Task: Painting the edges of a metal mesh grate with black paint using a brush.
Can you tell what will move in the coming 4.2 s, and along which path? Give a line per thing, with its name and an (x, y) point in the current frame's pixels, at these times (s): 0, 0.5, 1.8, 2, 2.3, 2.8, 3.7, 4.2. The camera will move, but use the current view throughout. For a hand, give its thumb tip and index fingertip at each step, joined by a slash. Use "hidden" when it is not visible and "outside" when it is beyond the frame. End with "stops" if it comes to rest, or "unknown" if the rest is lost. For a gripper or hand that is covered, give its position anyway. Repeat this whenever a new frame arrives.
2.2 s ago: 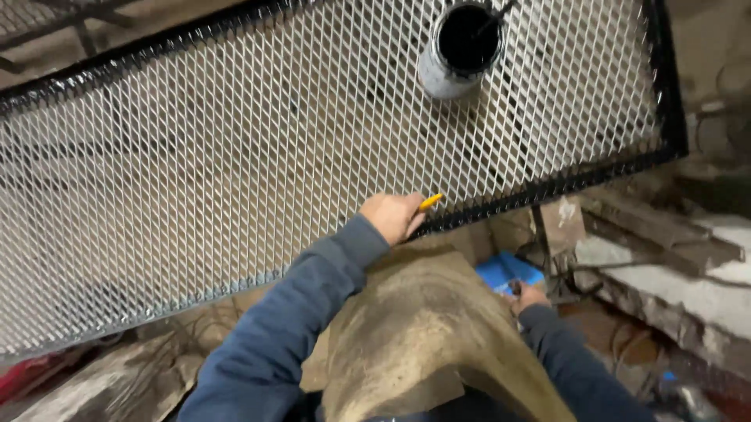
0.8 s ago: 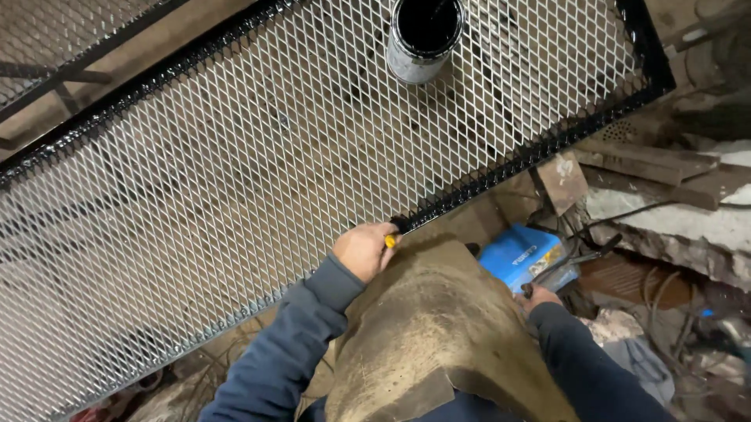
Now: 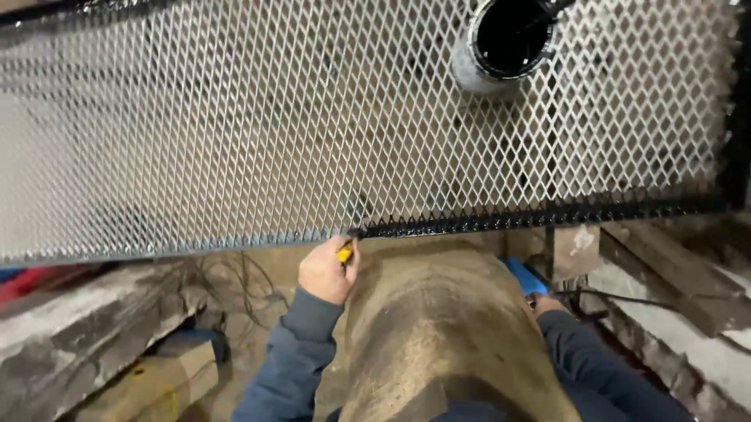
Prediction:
yellow-handled paintbrush: (349, 246) (409, 252) (382, 211) (376, 206) (371, 207) (377, 203) (382, 160) (369, 180)
left hand: (358, 245)/(352, 240) (410, 253)/(409, 235) (385, 203)/(379, 207) (387, 201)/(382, 206) (379, 200)/(373, 206) (391, 192)/(383, 195) (398, 152)/(385, 158) (377, 176)/(374, 179)
right hand: (531, 301)/(533, 293) (524, 249)/(517, 261) (516, 282)/(517, 278) (516, 283)/(518, 281) (517, 286)/(518, 284) (517, 291)/(520, 291) (520, 292)/(525, 294) (521, 291)/(527, 294)

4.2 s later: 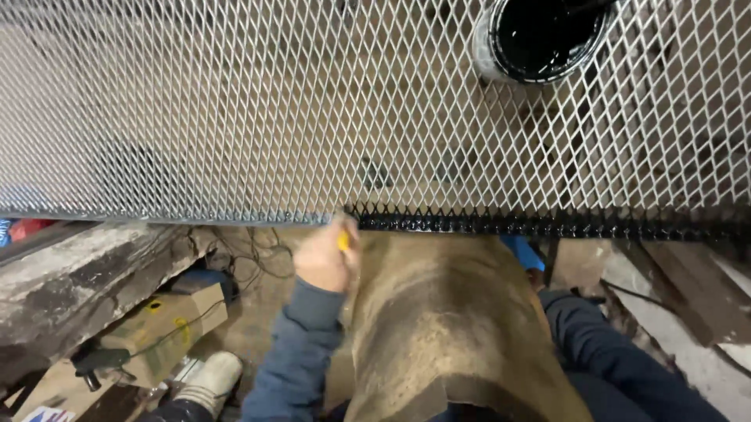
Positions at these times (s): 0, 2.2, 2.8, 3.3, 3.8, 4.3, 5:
yellow-handled paintbrush: (345, 234) (458, 54) (300, 241) (323, 220) (317, 214) (311, 216) (311, 216)
left hand: (355, 230)/(351, 233) (460, 62)/(445, 42) (292, 248)/(292, 239) (329, 214)/(324, 216) (326, 208)/(320, 208) (315, 210)/(310, 210) (312, 209)/(307, 213)
right hand: (512, 328)/(519, 328) (515, 307)/(518, 311) (507, 325)/(513, 328) (503, 335)/(511, 338) (503, 340)/(510, 342) (505, 338)/(513, 339) (510, 333)/(517, 333)

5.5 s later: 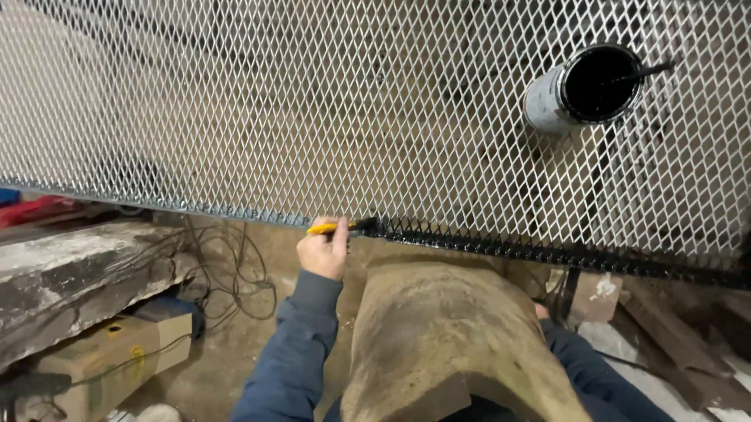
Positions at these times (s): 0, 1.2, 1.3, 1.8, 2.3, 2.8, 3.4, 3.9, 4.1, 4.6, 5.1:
yellow-handled paintbrush: (347, 226) (389, 200) (386, 201) (397, 208) (385, 208) (369, 244) (406, 255) (414, 253) (343, 232) (407, 232) (372, 214)
left hand: (345, 219)/(341, 225) (394, 208)/(383, 204) (399, 204)/(384, 204) (406, 214)/(393, 209) (394, 210)/(381, 209) (380, 235)/(374, 232) (414, 259)/(408, 243) (421, 255)/(421, 240) (349, 230)/(340, 219) (415, 236)/(411, 224) (379, 209)/(376, 212)
right hand: (510, 361)/(515, 363) (515, 354)/(520, 353) (515, 353)/(519, 352) (515, 353)/(519, 352) (514, 352)/(519, 350) (514, 354)/(518, 352) (517, 352)/(521, 349) (517, 354)/(521, 351) (516, 357)/(519, 354) (514, 363)/(516, 361) (513, 363)/(515, 362)

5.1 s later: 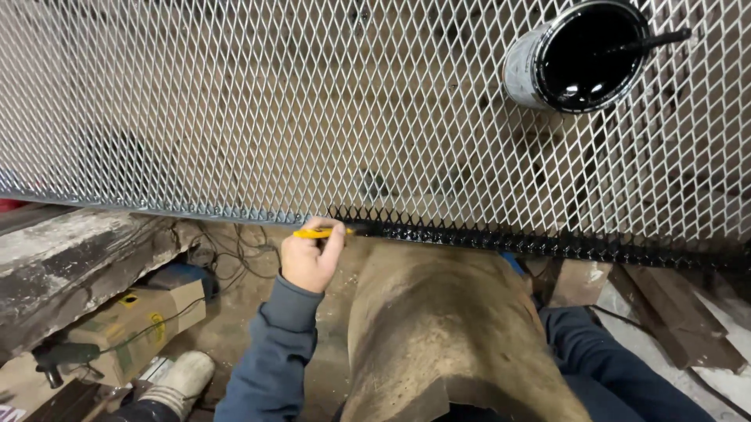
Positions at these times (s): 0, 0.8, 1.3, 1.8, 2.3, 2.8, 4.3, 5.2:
yellow-handled paintbrush: (332, 232) (321, 218) (320, 227) (336, 248) (350, 254) (356, 264) (274, 338) (378, 195)
open can of black paint with stir stick: (578, 59) (578, 59) (578, 59) (578, 59) (578, 59) (578, 59) (454, 225) (461, 272)
left hand: (340, 227)/(337, 229) (335, 215)/(325, 225) (330, 223)/(317, 230) (342, 242)/(334, 246) (358, 249)/(351, 251) (367, 266)/(362, 257) (277, 347)/(268, 332) (382, 206)/(379, 188)
right hand: (499, 355)/(502, 352) (501, 353)/(504, 350) (501, 351)/(504, 348) (499, 349)/(501, 345) (509, 308)/(511, 305) (554, 343)/(554, 332) (427, 213)/(511, 152) (509, 336)/(523, 332)

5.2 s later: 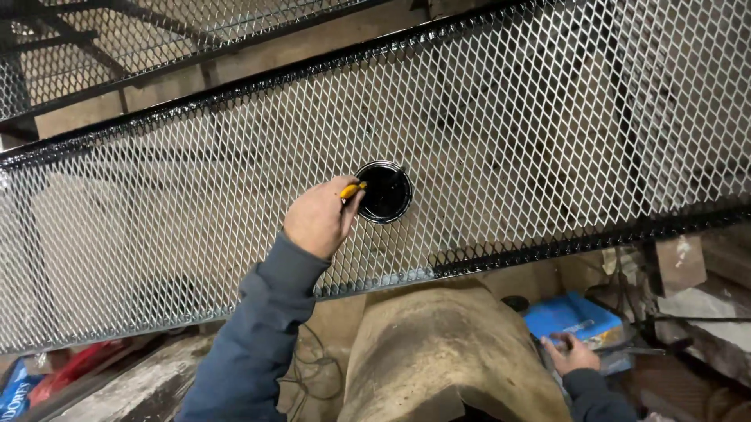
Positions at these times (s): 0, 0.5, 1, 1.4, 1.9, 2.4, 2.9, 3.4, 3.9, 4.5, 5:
yellow-handled paintbrush: (356, 189) (363, 188) (367, 188) (366, 178) (303, 229) (349, 274) (361, 264) (363, 270) (348, 276) (348, 279) (369, 258)
left hand: (360, 196)/(355, 184) (365, 193)/(360, 182) (369, 194)/(362, 183) (368, 183)/(357, 172) (278, 241)/(284, 229) (352, 269)/(352, 267) (370, 260)/(366, 261) (374, 264)/(370, 263) (358, 268)/(355, 270) (355, 270)/(349, 273) (379, 257)/(367, 259)
right hand: (542, 341)/(555, 335) (540, 362)/(544, 346) (534, 362)/(542, 348) (531, 359)/(542, 345) (541, 338)/(542, 331) (543, 317)/(554, 307) (549, 320)/(555, 303) (543, 317)/(548, 306) (548, 315)/(552, 299) (543, 305)/(547, 288) (546, 307)/(548, 291)

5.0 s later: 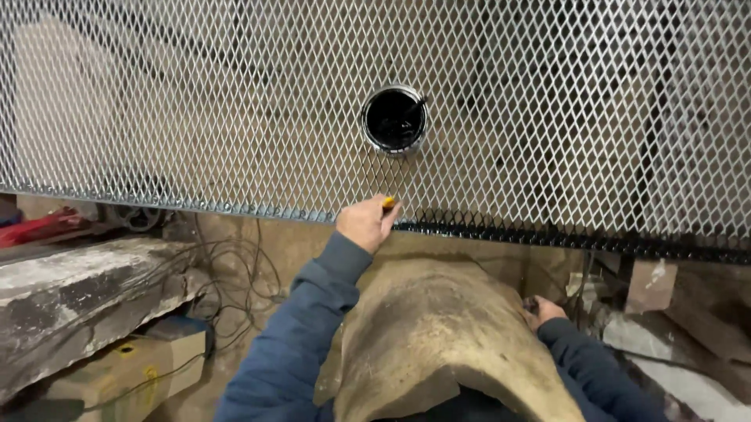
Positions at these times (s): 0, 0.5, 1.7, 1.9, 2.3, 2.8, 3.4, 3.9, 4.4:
yellow-handled paintbrush: (388, 205) (399, 202) (405, 241) (384, 240) (401, 205) (397, 204) (396, 257) (370, 241) (354, 220)
left hand: (399, 206)/(386, 206) (411, 205)/(397, 203) (408, 241)/(405, 233) (396, 239)/(391, 231) (413, 206)/(403, 205) (410, 207)/(405, 204) (398, 255)/(396, 241) (377, 240)/(379, 228) (376, 216)/(372, 219)
right hand: (524, 313)/(529, 299) (522, 310)/(530, 301) (522, 312)/(534, 296) (524, 312)/(531, 298) (523, 312)/(534, 295) (517, 318)/(530, 305) (518, 312)/(526, 298) (516, 314)/(522, 298) (496, 323)/(501, 315)

